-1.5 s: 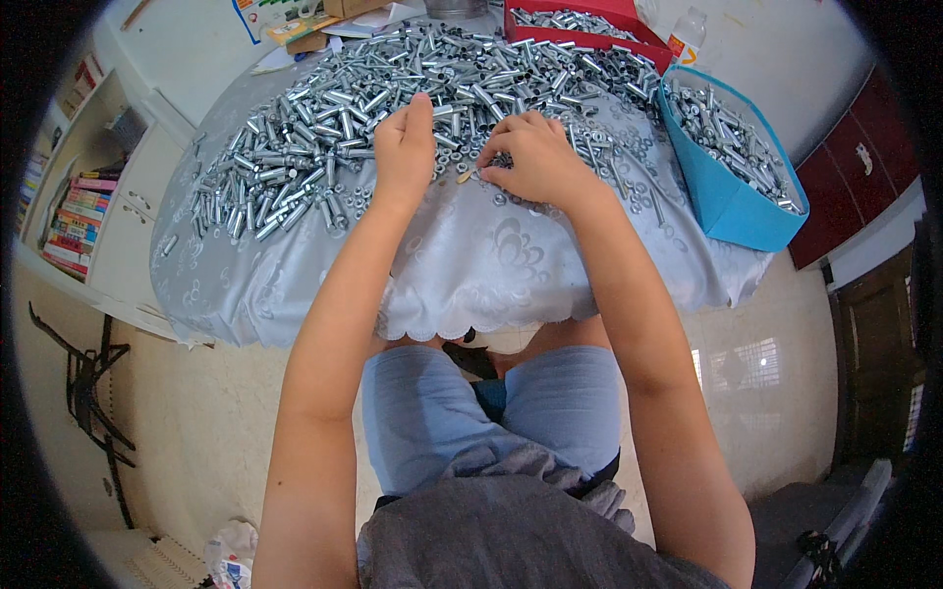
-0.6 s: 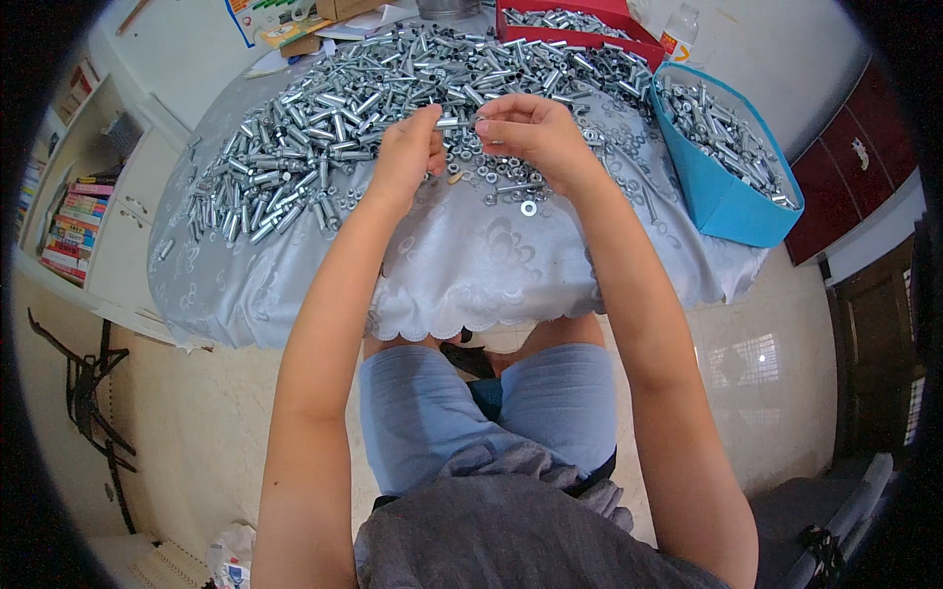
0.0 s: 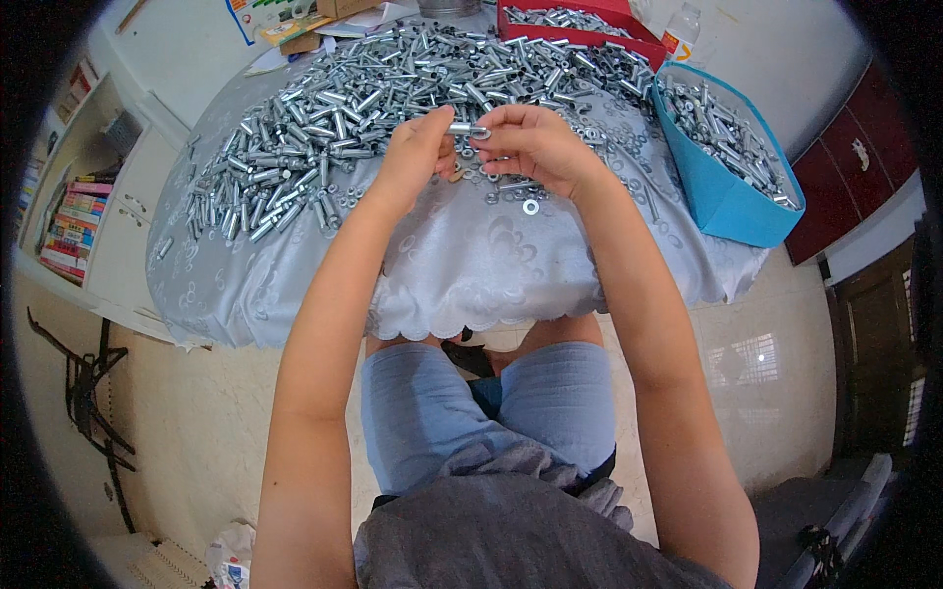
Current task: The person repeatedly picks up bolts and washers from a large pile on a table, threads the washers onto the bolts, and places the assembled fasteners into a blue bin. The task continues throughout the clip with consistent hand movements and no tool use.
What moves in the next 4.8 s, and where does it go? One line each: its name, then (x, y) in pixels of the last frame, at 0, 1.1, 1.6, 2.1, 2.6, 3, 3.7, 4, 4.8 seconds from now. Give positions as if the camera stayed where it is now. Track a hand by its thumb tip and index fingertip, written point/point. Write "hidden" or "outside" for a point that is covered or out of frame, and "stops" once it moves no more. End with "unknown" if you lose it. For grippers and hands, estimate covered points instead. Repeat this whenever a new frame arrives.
silver expansion bolt: (463, 128) (464, 129) (461, 120) (466, 120) (402, 107) (396, 109) (446, 124) (459, 131) (464, 135)
left hand: (451, 105)/(440, 144) (451, 108)/(435, 145) (444, 102)/(433, 138) (456, 100)/(442, 143) (395, 93)/(394, 130) (386, 99)/(385, 137) (434, 113)/(432, 140) (450, 118)/(444, 144) (456, 122)/(439, 150)
right hand: (483, 136)/(478, 129) (494, 127)/(485, 126) (488, 120)/(482, 120) (482, 118)/(480, 116) (476, 139)/(473, 130) (470, 177)/(461, 165) (475, 142)/(479, 134) (488, 128)/(487, 125) (485, 140)/(476, 132)

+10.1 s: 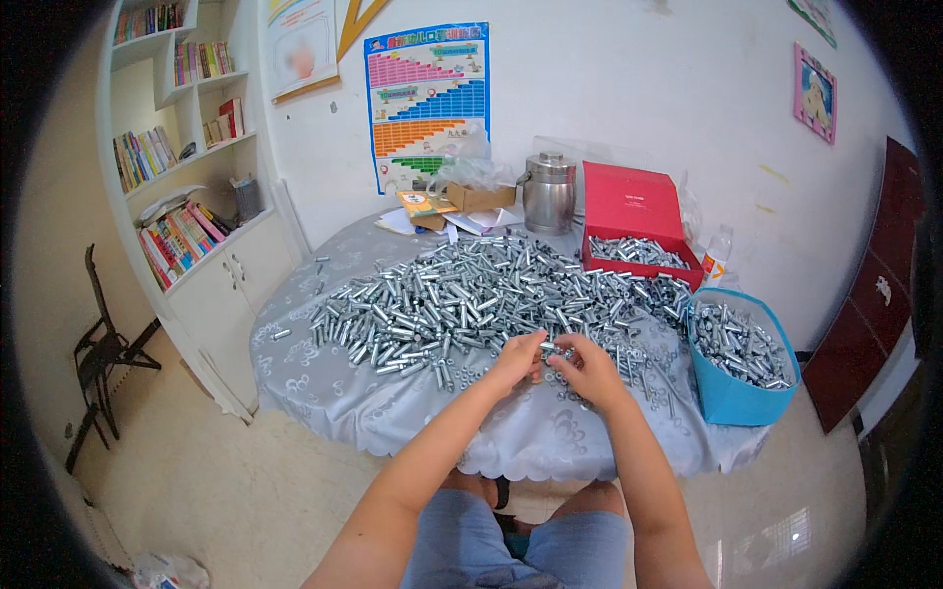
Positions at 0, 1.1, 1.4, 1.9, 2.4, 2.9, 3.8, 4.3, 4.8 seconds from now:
silver expansion bolt: (550, 348) (553, 351) (553, 349) (554, 350) (556, 344) (555, 369) hidden hidden hidden
left hand: (545, 330)/(538, 353) (547, 332)/(543, 354) (547, 329)/(545, 353) (547, 330)/(539, 359) (547, 333)/(541, 359) (551, 340)/(544, 364) (533, 355)/(525, 337) (525, 354)/(524, 342) (537, 349)/(538, 330)
right hand: (558, 356)/(560, 352) (559, 360)/(565, 355) (557, 359)/(561, 351) (558, 360)/(568, 366) (562, 352)/(570, 362) (607, 320)/(595, 339) (599, 341)/(634, 328) (596, 348)/(626, 344) (596, 348)/(616, 333)

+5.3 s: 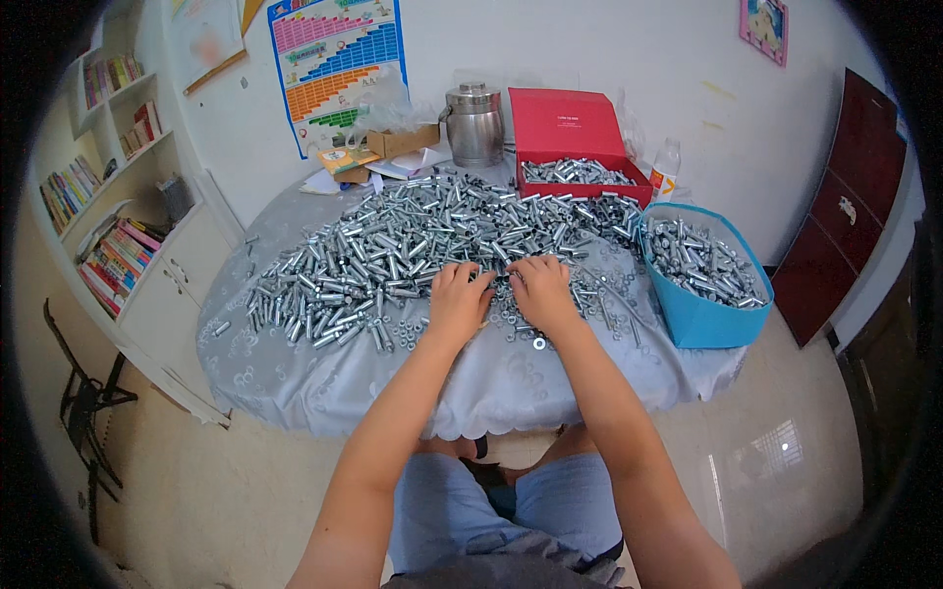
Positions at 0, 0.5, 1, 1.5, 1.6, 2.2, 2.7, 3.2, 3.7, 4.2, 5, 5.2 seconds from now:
silver expansion bolt: hidden hidden hidden hidden hidden hidden hidden (487, 246) (499, 273) (463, 269) hidden hidden
left hand: (490, 293)/(492, 274) (494, 284)/(493, 261) (483, 274)/(482, 253) (480, 264)/(476, 251) (481, 265)/(477, 251) (477, 254)/(475, 249) (480, 249)/(479, 247) (475, 245)/(476, 248) (493, 270)/(498, 279) (456, 259)/(463, 285) (464, 260)/(465, 294) (463, 261)/(465, 294)
right hand: (514, 284)/(515, 272) (513, 282)/(513, 273) (509, 286)/(510, 279) (507, 286)/(508, 282) (508, 286)/(509, 282) (507, 287)/(508, 284) (509, 285)/(511, 282) (516, 266)/(523, 247) (515, 271)/(516, 266) (504, 296)/(503, 288) (503, 321)/(505, 310) (504, 322)/(506, 313)

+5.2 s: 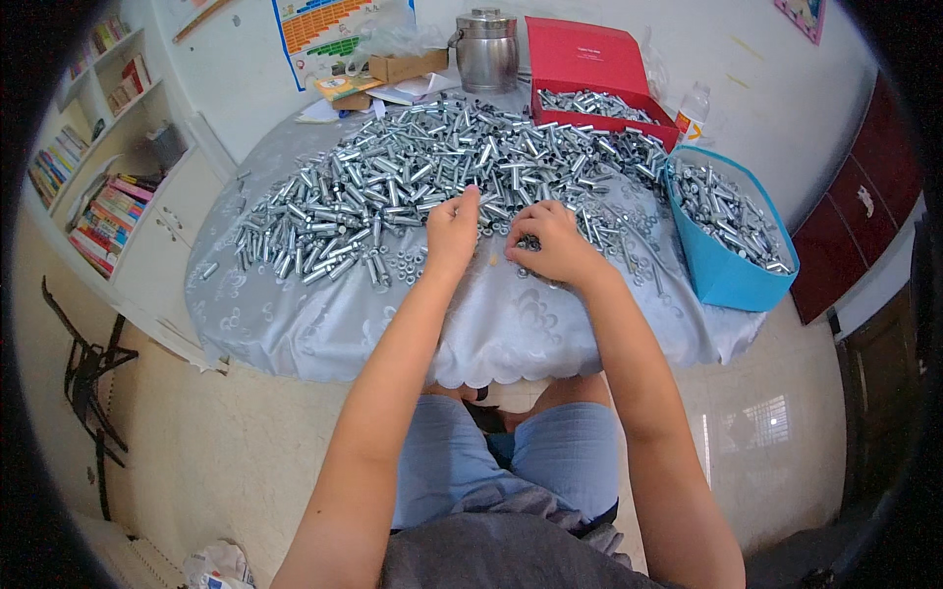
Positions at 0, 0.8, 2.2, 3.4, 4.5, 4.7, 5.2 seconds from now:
left hand: (472, 187)/(472, 224) (477, 189)/(478, 219) (492, 195)/(486, 224) (497, 193)/(484, 222) stops
right hand: (515, 257)/(517, 247) (519, 270)/(519, 257) (523, 203)/(523, 218) (525, 199)/(523, 212) (523, 206)/(517, 200) (520, 211)/(515, 203) (519, 215)/(515, 203)

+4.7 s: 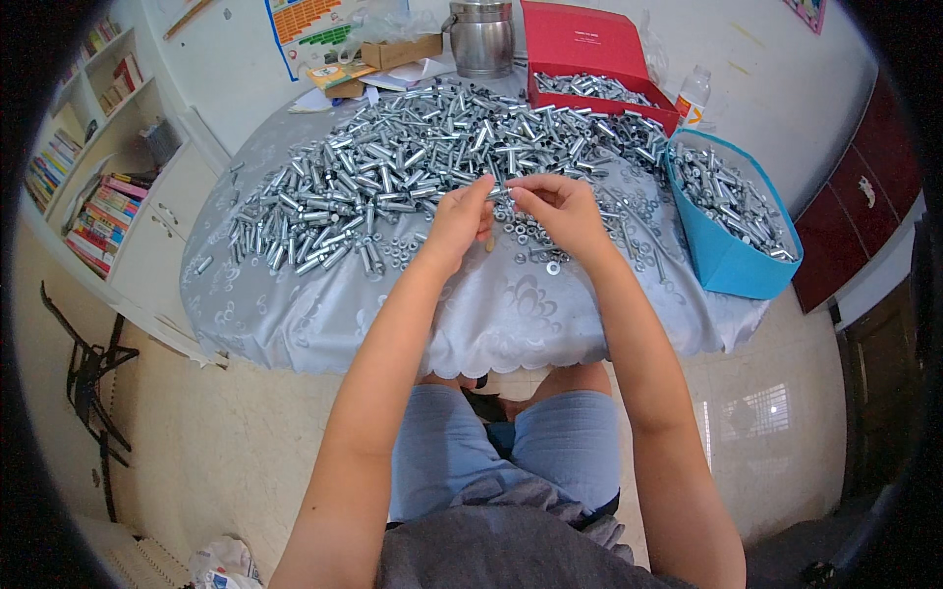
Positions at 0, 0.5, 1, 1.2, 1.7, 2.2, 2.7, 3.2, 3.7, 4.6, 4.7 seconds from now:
silver expansion bolt: (498, 191) (499, 195) (464, 185) (465, 184) (481, 192) (477, 189) (477, 189) (479, 189) (481, 187) hidden hidden
left hand: (490, 177)/(478, 209) (494, 179)/(479, 210) (454, 175)/(449, 200) (456, 175)/(449, 200) (473, 182)/(472, 204) (470, 178)/(466, 202) (468, 179)/(470, 201) (471, 180)/(469, 201) (469, 175)/(475, 207) stops
right hand: (516, 195)/(510, 187) (514, 199)/(511, 187) (520, 217)/(516, 202) (519, 227)/(515, 216) (513, 211)/(509, 204) (500, 239)/(494, 227) (501, 238)/(503, 229) (499, 243)/(499, 234) (500, 244)/(502, 237) (500, 238)/(503, 233) (502, 231)/(504, 225)

